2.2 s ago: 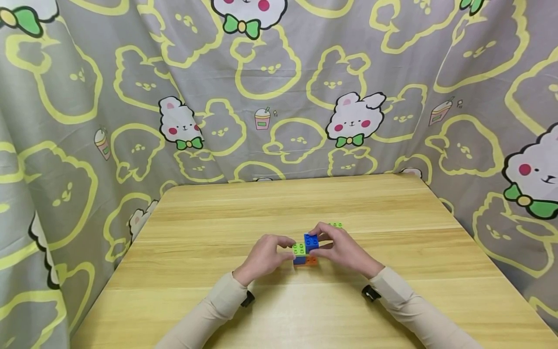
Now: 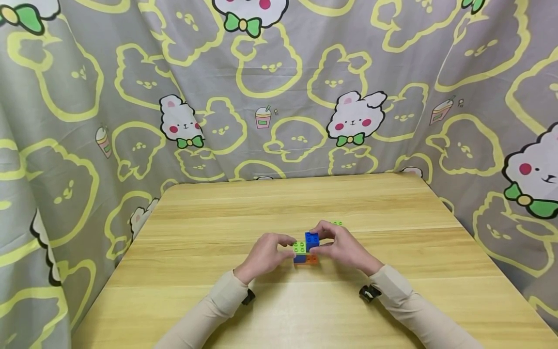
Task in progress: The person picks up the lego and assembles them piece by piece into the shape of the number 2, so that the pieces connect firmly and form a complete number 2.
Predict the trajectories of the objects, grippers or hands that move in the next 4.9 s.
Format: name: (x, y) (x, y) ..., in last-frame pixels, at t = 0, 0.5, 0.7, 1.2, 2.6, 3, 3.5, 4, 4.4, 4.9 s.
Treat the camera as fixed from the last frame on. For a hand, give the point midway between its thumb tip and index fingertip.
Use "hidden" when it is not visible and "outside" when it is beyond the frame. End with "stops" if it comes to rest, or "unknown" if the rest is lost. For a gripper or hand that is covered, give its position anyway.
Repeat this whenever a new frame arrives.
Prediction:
right hand: (311, 246) (311, 246) (311, 246) (312, 246) (313, 238) (323, 225) (335, 216) (335, 223) stops

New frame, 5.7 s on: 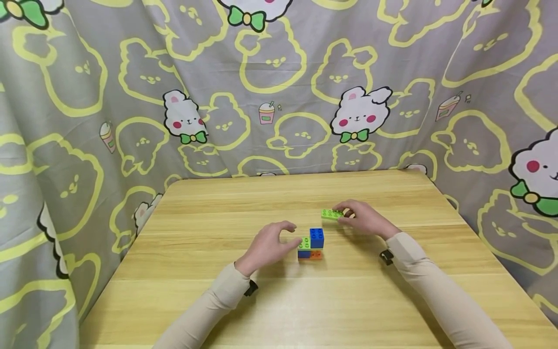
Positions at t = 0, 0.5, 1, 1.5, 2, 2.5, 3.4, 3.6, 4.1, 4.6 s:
flat green lego plate: (332, 214) (329, 212) (322, 214) (314, 224) (310, 230) stops
left hand: (300, 236) (297, 231) (297, 224) (302, 227) (302, 233) stops
right hand: (337, 216) (335, 214) (327, 217) (319, 227) (316, 233) stops

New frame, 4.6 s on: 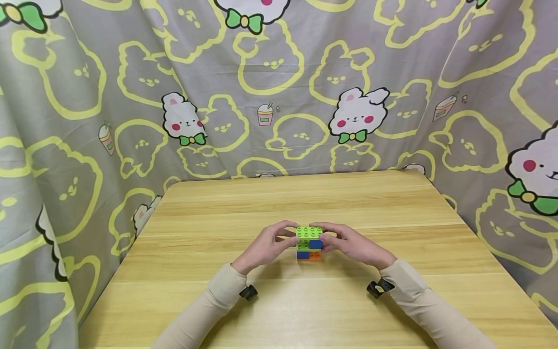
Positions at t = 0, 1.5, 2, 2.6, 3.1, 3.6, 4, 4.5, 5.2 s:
blue lego brick: (316, 244) (316, 244) (316, 244) (314, 244) (313, 244) (312, 238) (312, 235) (310, 230) (309, 224)
flat green lego plate: (310, 233) (309, 233) (308, 233) (308, 234) (307, 232) (306, 227) (305, 223) (303, 218) (303, 215)
left hand: (301, 236) (300, 233) (295, 232) (296, 237) (296, 236) (294, 231) (294, 229) stops
right hand: (316, 232) (317, 229) (320, 235) (319, 238) (317, 237) (318, 231) (317, 228) (317, 224) (314, 220)

